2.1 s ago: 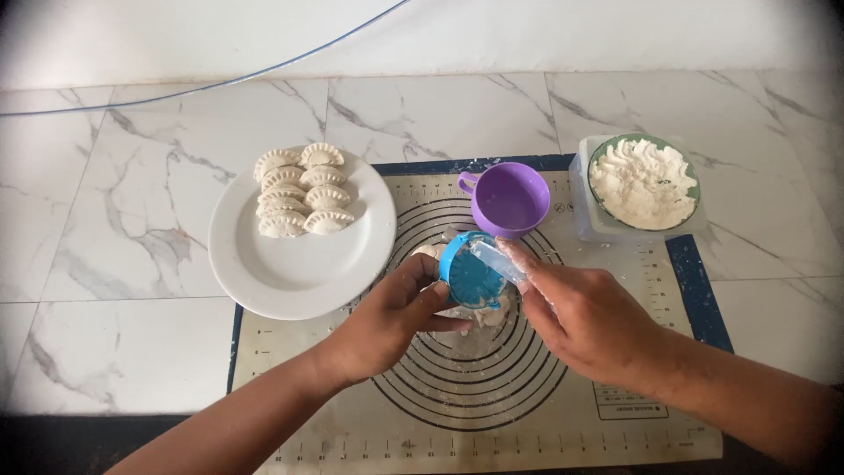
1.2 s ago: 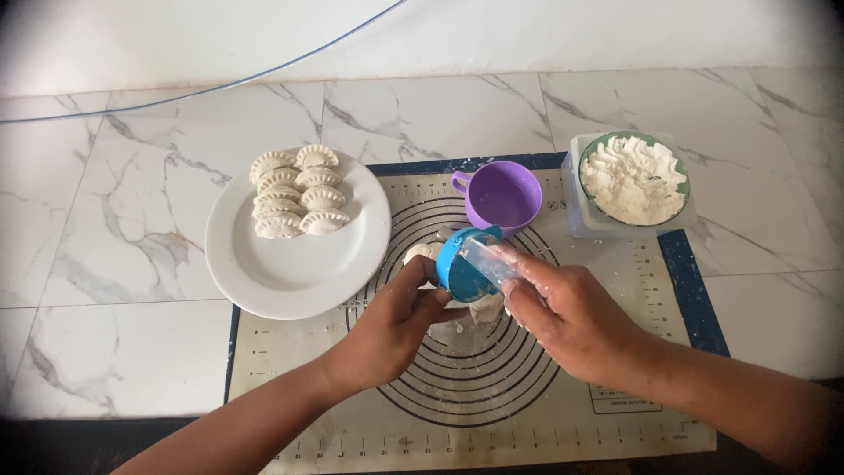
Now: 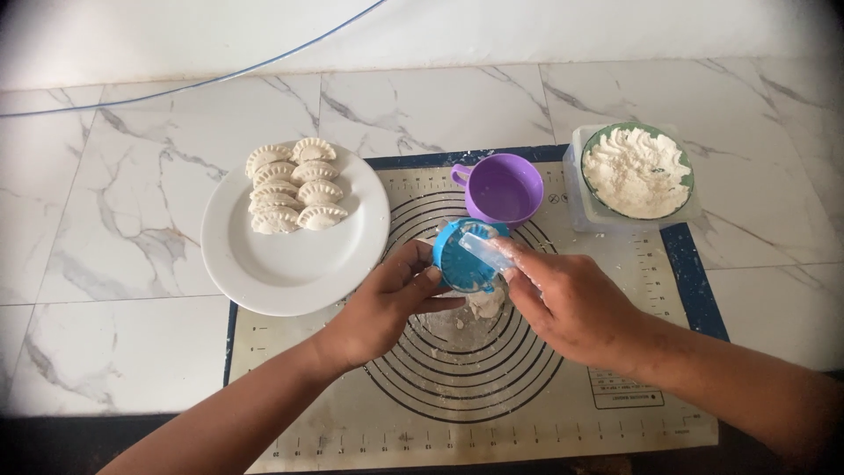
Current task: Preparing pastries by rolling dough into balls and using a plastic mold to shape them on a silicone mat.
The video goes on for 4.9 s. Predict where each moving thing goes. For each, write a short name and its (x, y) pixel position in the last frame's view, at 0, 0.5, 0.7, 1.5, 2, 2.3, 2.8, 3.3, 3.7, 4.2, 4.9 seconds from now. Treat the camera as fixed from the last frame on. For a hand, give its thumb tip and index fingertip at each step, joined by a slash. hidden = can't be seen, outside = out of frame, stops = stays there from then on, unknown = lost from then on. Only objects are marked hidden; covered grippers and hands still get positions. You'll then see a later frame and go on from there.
blue plastic dumpling mold: (467, 256) (468, 243) (463, 243) (462, 253) (465, 251) (473, 259) (470, 283) (454, 277) (461, 272) stops
clear plastic knife: (489, 253) (474, 272) (491, 251) (527, 315) (510, 301) (470, 301) (462, 315) (473, 308) (472, 301) stops
left hand: (439, 265)/(457, 265) (438, 269)/(452, 260) (437, 262)/(452, 257) (452, 292)/(450, 281) (457, 291)/(446, 299) (445, 281)/(446, 286) (448, 295)/(447, 294) (426, 270)/(435, 275) (431, 266)/(441, 270) stops
right hand: (513, 277)/(493, 246) (506, 293)/(484, 268) (511, 277)/(491, 256) (504, 281)/(485, 244) (502, 300)/(480, 269) (497, 331)/(468, 288) (516, 328)/(467, 313) (517, 324)/(475, 305) (507, 318)/(467, 291) (505, 321)/(470, 293) (498, 316)/(461, 286)

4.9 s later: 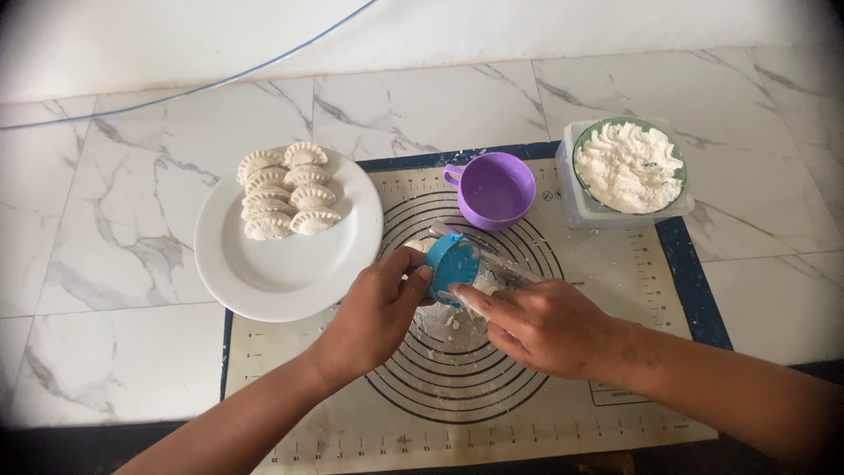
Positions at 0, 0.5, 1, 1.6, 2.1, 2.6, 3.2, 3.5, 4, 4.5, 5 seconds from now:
blue plastic dumpling mold: (451, 268) (447, 264) (446, 278) (447, 276) (449, 280) (457, 286) (459, 301) (449, 301) (434, 291) (433, 292) (442, 292)
clear plastic knife: (463, 298) (456, 304) (457, 314) (459, 315) (487, 262) (486, 258) (471, 276) (469, 272) stops
left hand: (424, 270)/(433, 271) (422, 267)/(429, 268) (423, 279)/(424, 279) (424, 272)/(425, 273) (423, 271)/(432, 277) (425, 272)/(440, 283) (434, 279)/(446, 292) (429, 283)/(437, 297) (413, 269)/(421, 282) (411, 274)/(418, 284) (420, 274)/(429, 288)
right hand: (492, 316)/(454, 287) (490, 322)/(450, 299) (494, 325)/(458, 310) (493, 328)/(460, 309) (521, 282)/(486, 254) (521, 278)/(490, 252) (509, 292)/(482, 272) (512, 291)/(483, 270) (504, 294)/(481, 266) (501, 302)/(479, 276) (498, 298)/(480, 271)

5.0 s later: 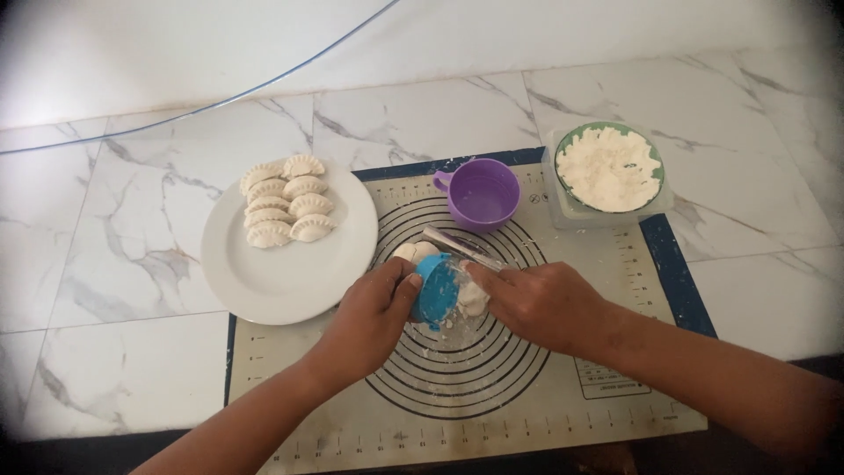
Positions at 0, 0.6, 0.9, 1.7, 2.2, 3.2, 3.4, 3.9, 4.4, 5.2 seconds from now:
right hand: (489, 296)/(472, 270) (490, 297)/(466, 275) (489, 293)/(462, 268) (487, 294)/(458, 270) (492, 288)/(464, 263) (485, 291)/(460, 264) (489, 287)/(465, 261) (494, 291)/(469, 266) (493, 292)/(469, 270) (504, 287)/(477, 259)

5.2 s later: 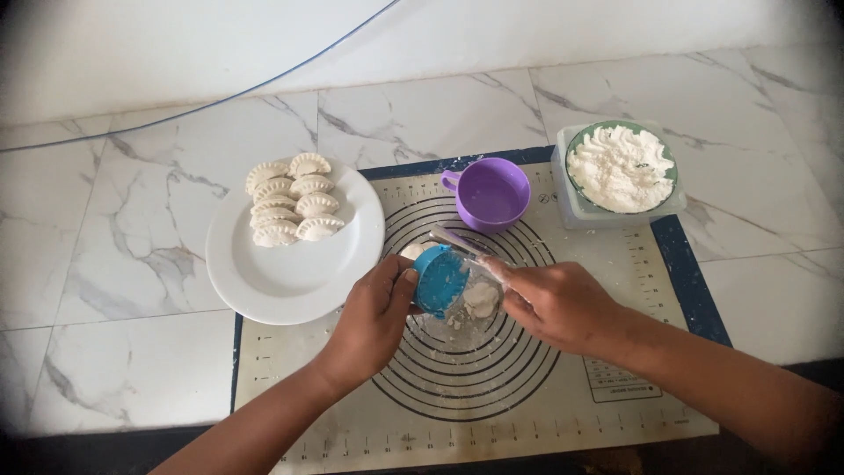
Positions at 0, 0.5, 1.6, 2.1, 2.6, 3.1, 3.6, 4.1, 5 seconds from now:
blue plastic dumpling mold: (439, 280) (440, 279) (436, 285) (440, 289) (430, 277) (429, 269) (438, 274) (448, 277) (417, 283)
clear plastic knife: (484, 267) (482, 269) (473, 279) (472, 270) (471, 286) (469, 285) (466, 289) (473, 293) (463, 269)
left hand: (406, 271)/(423, 276) (415, 273)/(430, 277) (416, 282)/(423, 297) (420, 287)/(427, 302) (406, 278)/(413, 293) (402, 275)/(409, 290) (410, 281)/(416, 295) (428, 282)/(432, 295) (398, 315)/(411, 311)
right hand: (512, 289)/(484, 259) (510, 290)/(483, 259) (492, 312)/(474, 273) (492, 305)/(478, 263) (488, 314)/(466, 279) (481, 314)/(463, 272) (485, 311)/(461, 281) (486, 317)/(469, 286) (484, 300)/(461, 250)

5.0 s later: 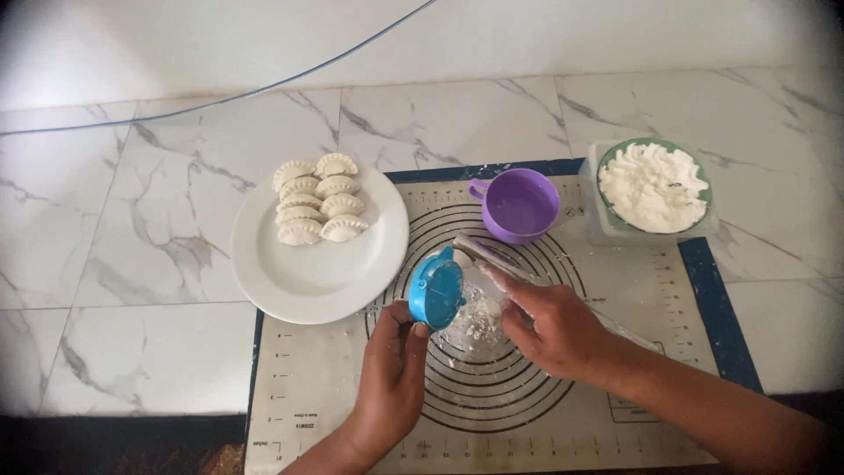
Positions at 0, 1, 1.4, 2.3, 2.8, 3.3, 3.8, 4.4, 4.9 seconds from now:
blue plastic dumpling mold: (437, 290) (433, 292) (388, 350) (363, 364) stops
clear plastic knife: (485, 281) (485, 291) (506, 304) (617, 290) stops
lump of scrap dough: (496, 317) (496, 317) (496, 317) (493, 307) (483, 277) (476, 288) (475, 316) (447, 325) (465, 344)
pair of dough balls: (458, 259) (458, 259) (458, 259) (458, 259) (446, 265) (438, 257) stops
left hand: (419, 323)/(431, 320) (414, 326)/(421, 327) (353, 349)/(370, 347) (420, 306)/(418, 282) (436, 280)/(438, 247) (440, 269)/(438, 242) stops
right hand: (503, 312)/(483, 260) (503, 315)/(475, 274) (517, 317)/(516, 299) (501, 338)/(485, 309) (491, 290)/(484, 269) (485, 297)/(481, 284) (479, 324)/(482, 314) (453, 334)/(450, 319) (468, 352)/(472, 352)

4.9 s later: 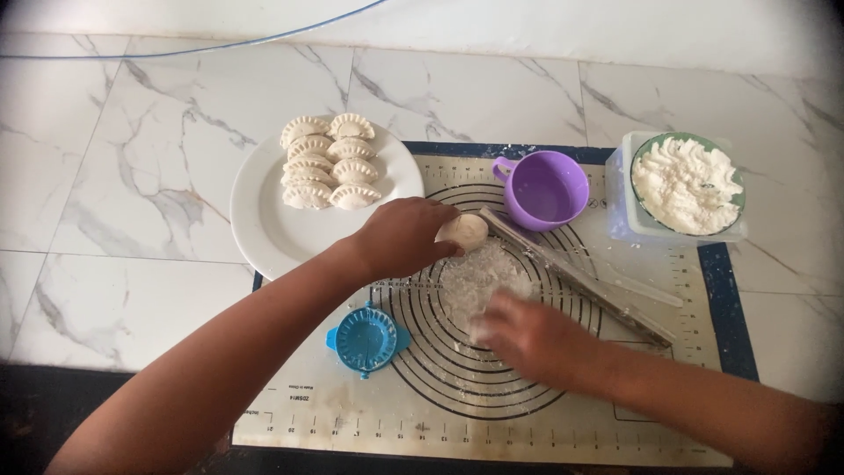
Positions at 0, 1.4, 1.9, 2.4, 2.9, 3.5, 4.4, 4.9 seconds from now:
lump of scrap dough: (480, 330) (521, 351) (565, 330) (526, 330) (511, 262) (480, 324) (530, 282) (537, 290)
right hand: (477, 338)/(479, 338) (523, 364)/(508, 347) (564, 337)/(554, 321) (527, 337)/(520, 329) (512, 266)/(509, 253) (480, 326)/(477, 317) (529, 260)/(505, 256) (507, 283)/(508, 284)

